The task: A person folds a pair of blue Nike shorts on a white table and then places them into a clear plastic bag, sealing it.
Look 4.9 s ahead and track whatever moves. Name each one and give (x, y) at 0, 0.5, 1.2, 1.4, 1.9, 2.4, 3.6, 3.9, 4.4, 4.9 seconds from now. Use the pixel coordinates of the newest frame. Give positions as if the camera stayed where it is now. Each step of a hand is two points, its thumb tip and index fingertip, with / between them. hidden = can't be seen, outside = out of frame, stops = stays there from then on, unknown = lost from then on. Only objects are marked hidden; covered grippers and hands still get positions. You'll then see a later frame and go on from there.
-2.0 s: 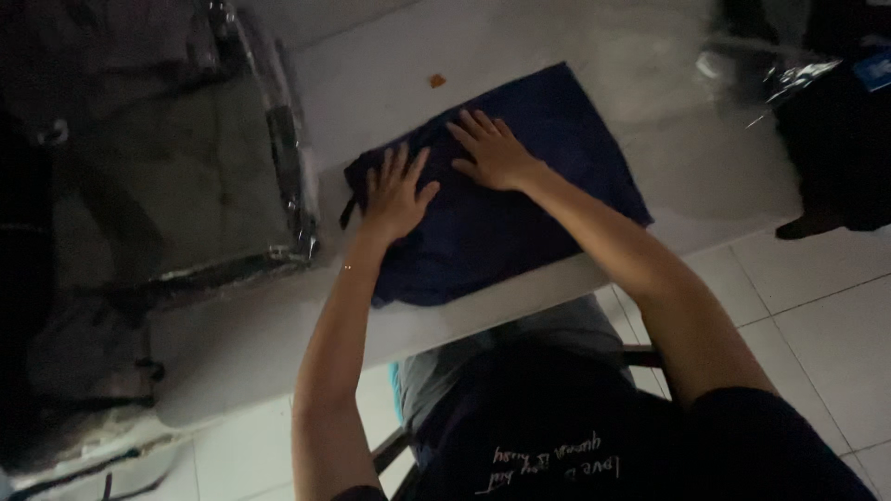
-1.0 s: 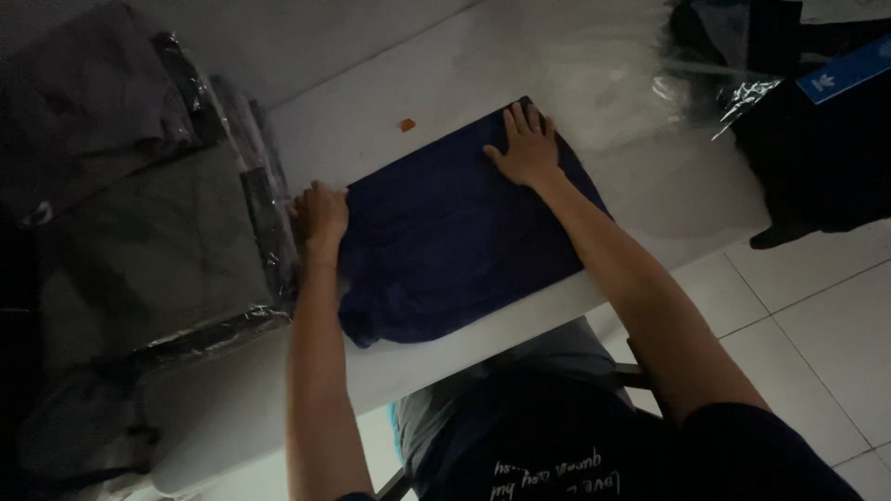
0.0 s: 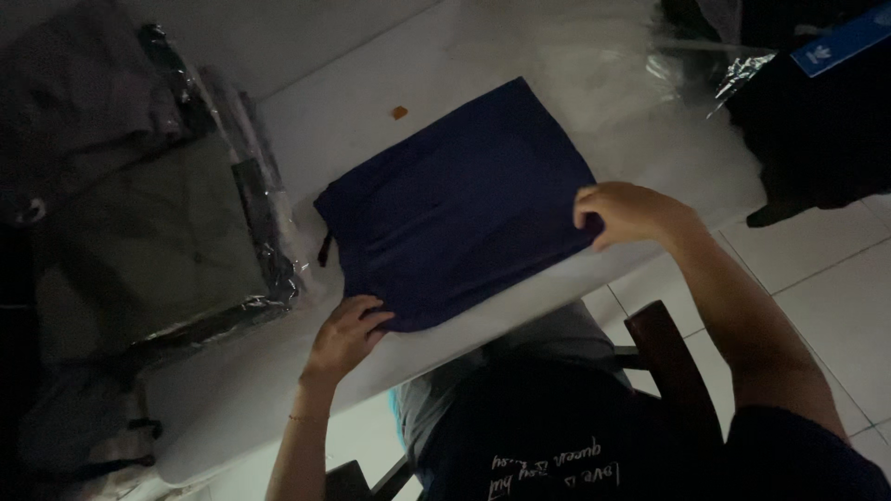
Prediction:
navy blue shorts: (459, 209) (454, 199) (479, 225) (473, 222) (465, 219) (466, 219) (467, 230) stops
left hand: (386, 329)/(391, 313) (359, 309)/(365, 302) (304, 209)/(300, 191) (320, 206)/(331, 182) (390, 232)/(372, 206) (384, 307)/(356, 298) (398, 230)/(393, 223) (391, 224)/(389, 217) (424, 244)/(420, 221) (426, 249)/(423, 228)
right hand: (592, 249)/(583, 228) (604, 207)/(599, 201) (554, 68)/(549, 67) (536, 88)/(527, 95) (477, 177)/(479, 144) (490, 149)/(506, 117) (467, 166)/(461, 156) (433, 210)/(441, 204) (431, 204)/(437, 200) (430, 200)/(434, 194)

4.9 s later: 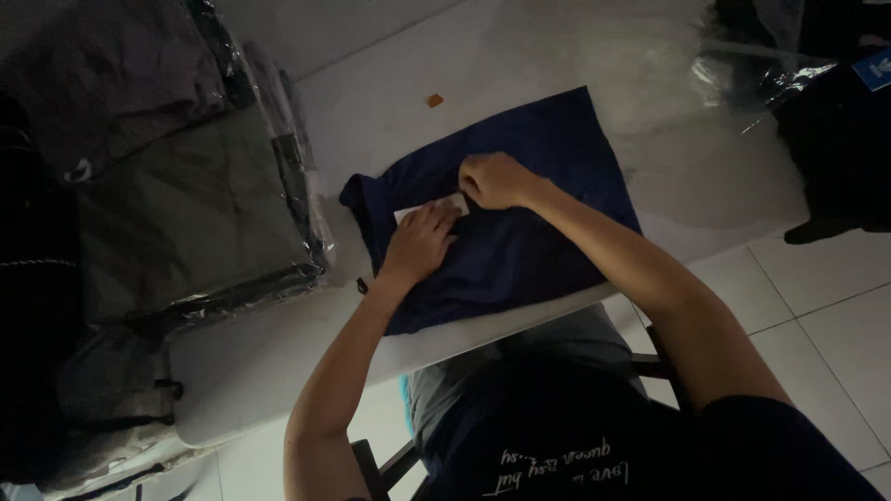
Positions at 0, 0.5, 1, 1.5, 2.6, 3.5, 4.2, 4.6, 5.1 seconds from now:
navy blue shorts: (498, 220) (495, 221) (502, 217) (498, 216) (419, 239) (432, 246) (472, 213) stops
left hand: (456, 237)/(454, 216) (460, 229)/(453, 215) (429, 210)/(390, 193) (637, 270)/(646, 264) (372, 337)/(360, 311) (402, 179)/(379, 165) (438, 183)/(421, 157) (442, 185)/(421, 162) (546, 100)/(519, 78)
right hand: (463, 188)/(467, 183) (482, 200)/(474, 193) (543, 119)/(544, 99) (566, 109)/(572, 95) (336, 173)/(340, 157) (480, 255)/(484, 203) (510, 127)/(517, 127) (536, 112)/(548, 107) (572, 89)/(595, 67)

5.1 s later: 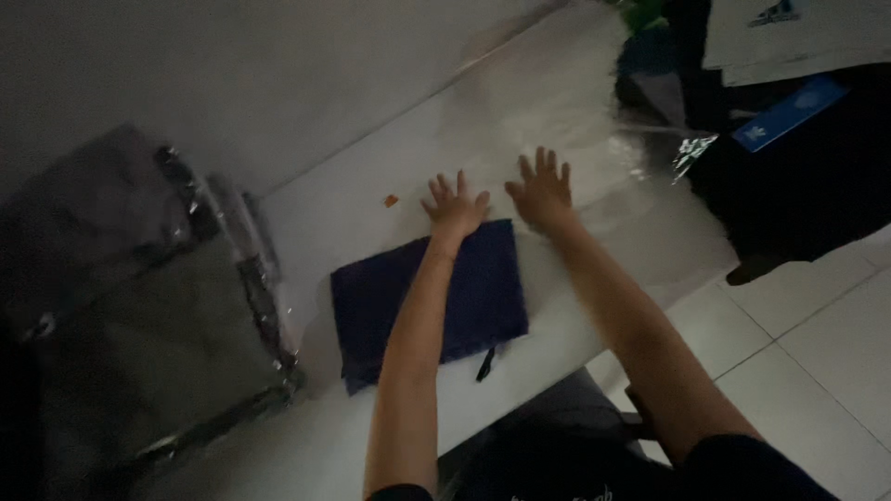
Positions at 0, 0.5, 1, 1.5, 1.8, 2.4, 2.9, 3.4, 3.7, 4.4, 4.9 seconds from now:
clear plastic bag: (536, 125) (558, 117) (431, 170) (454, 283) (450, 296) (446, 309) (422, 291) (367, 250) (382, 260) (384, 254) (372, 259)
left hand: (486, 191)/(459, 174) (480, 183)/(486, 164) (370, 203)/(379, 184) (344, 352)/(352, 336) (359, 372)/(351, 342) (356, 367)/(358, 350) (336, 376)/(338, 358) (275, 376)/(283, 346) (312, 397)/(378, 369) (434, 279)/(420, 264) (389, 274)/(377, 271)
right hand: (504, 182)/(522, 160) (515, 168)/(510, 155) (514, 152)/(519, 141) (501, 171)/(516, 152) (486, 177)/(492, 177) (458, 217)/(454, 214) (466, 223)/(451, 204) (477, 223)/(453, 205) (445, 206)/(476, 216) (442, 223)/(454, 225) (454, 245)/(441, 242)

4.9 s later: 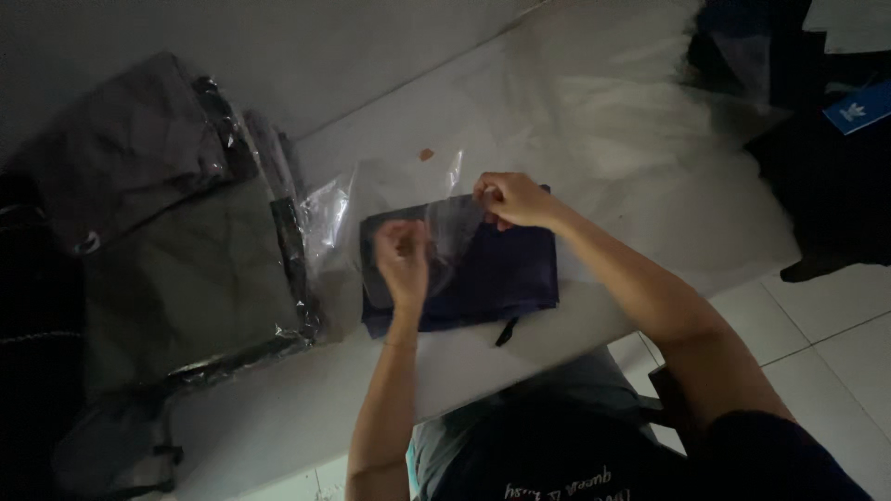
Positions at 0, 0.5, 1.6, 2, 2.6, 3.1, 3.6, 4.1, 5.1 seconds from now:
navy blue shorts: (461, 262) (461, 262) (510, 242) (489, 238) (500, 233) (517, 240) (590, 163) (578, 173) (572, 259)
clear plastic bag: (404, 209) (404, 205) (429, 188) (426, 207) (426, 207) (433, 211) (451, 222) (431, 226) (423, 228)
left hand: (420, 226)/(408, 222) (393, 238)/(402, 224) (443, 278)/(383, 264) (466, 270)/(415, 241) (531, 317)/(499, 267) (420, 246)/(412, 242) (410, 242)/(405, 226) (457, 263)/(486, 256) (429, 243)/(429, 241)
right hand: (490, 204)/(476, 200) (481, 186)/(502, 169) (552, 210)/(584, 167) (527, 226)/(539, 169) (487, 267)/(501, 191) (535, 226)/(509, 176) (603, 143)/(596, 88) (606, 145)/(584, 86) (583, 229)/(535, 241)

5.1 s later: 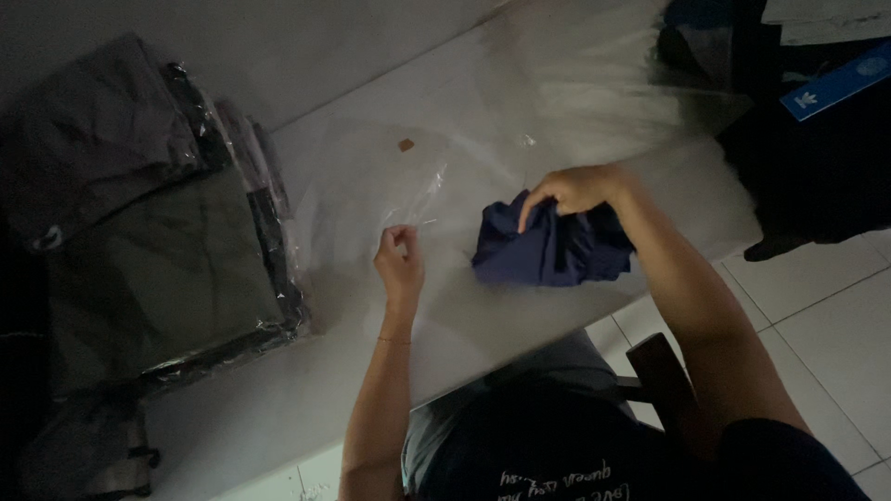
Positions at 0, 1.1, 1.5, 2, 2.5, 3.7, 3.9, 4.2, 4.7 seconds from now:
navy blue shorts: (550, 244) (483, 252) (454, 233) (438, 213) (395, 257) (439, 233) (436, 243) (433, 243) (451, 232)
left hand: (410, 231)/(410, 229) (456, 201)/(451, 201) (456, 290)/(421, 286) (440, 289)/(407, 268) (418, 328)/(381, 301) (419, 335)/(383, 299) (413, 349)/(380, 303) (408, 346)/(380, 301) (422, 339)/(388, 302)
right hand: (561, 213)/(515, 226) (466, 233)/(457, 235) (467, 215)/(439, 174) (450, 191)/(448, 153) (394, 237)/(363, 245) (439, 270)/(428, 266) (407, 278)/(393, 266) (406, 263)/(407, 229) (445, 226)/(458, 192)

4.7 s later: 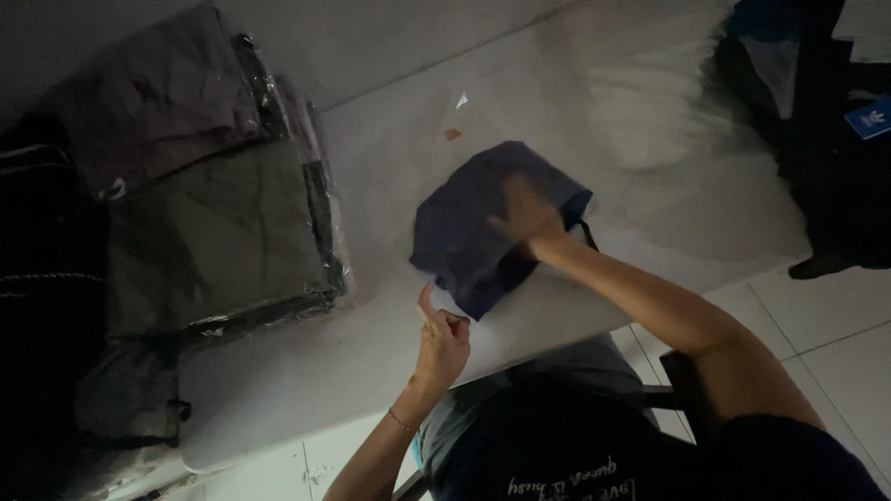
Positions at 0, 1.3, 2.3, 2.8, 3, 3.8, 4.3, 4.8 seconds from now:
clear plastic bag: (476, 205) (478, 212) (473, 211) (483, 210) (484, 211) (492, 207) stops
left hand: (462, 326)/(434, 285) (466, 315)/(463, 283) (460, 323)/(456, 293) (457, 256)/(456, 235) (543, 269)/(529, 239) (541, 228)/(531, 233) (547, 234)/(539, 236) (566, 280)/(568, 267)
right hand: (493, 219)/(507, 187) (458, 226)/(432, 201) (438, 249)/(422, 216) (485, 236)/(501, 193) (508, 247)/(527, 201) (471, 190)/(495, 149) (474, 192)/(505, 153) (539, 262)/(517, 231)

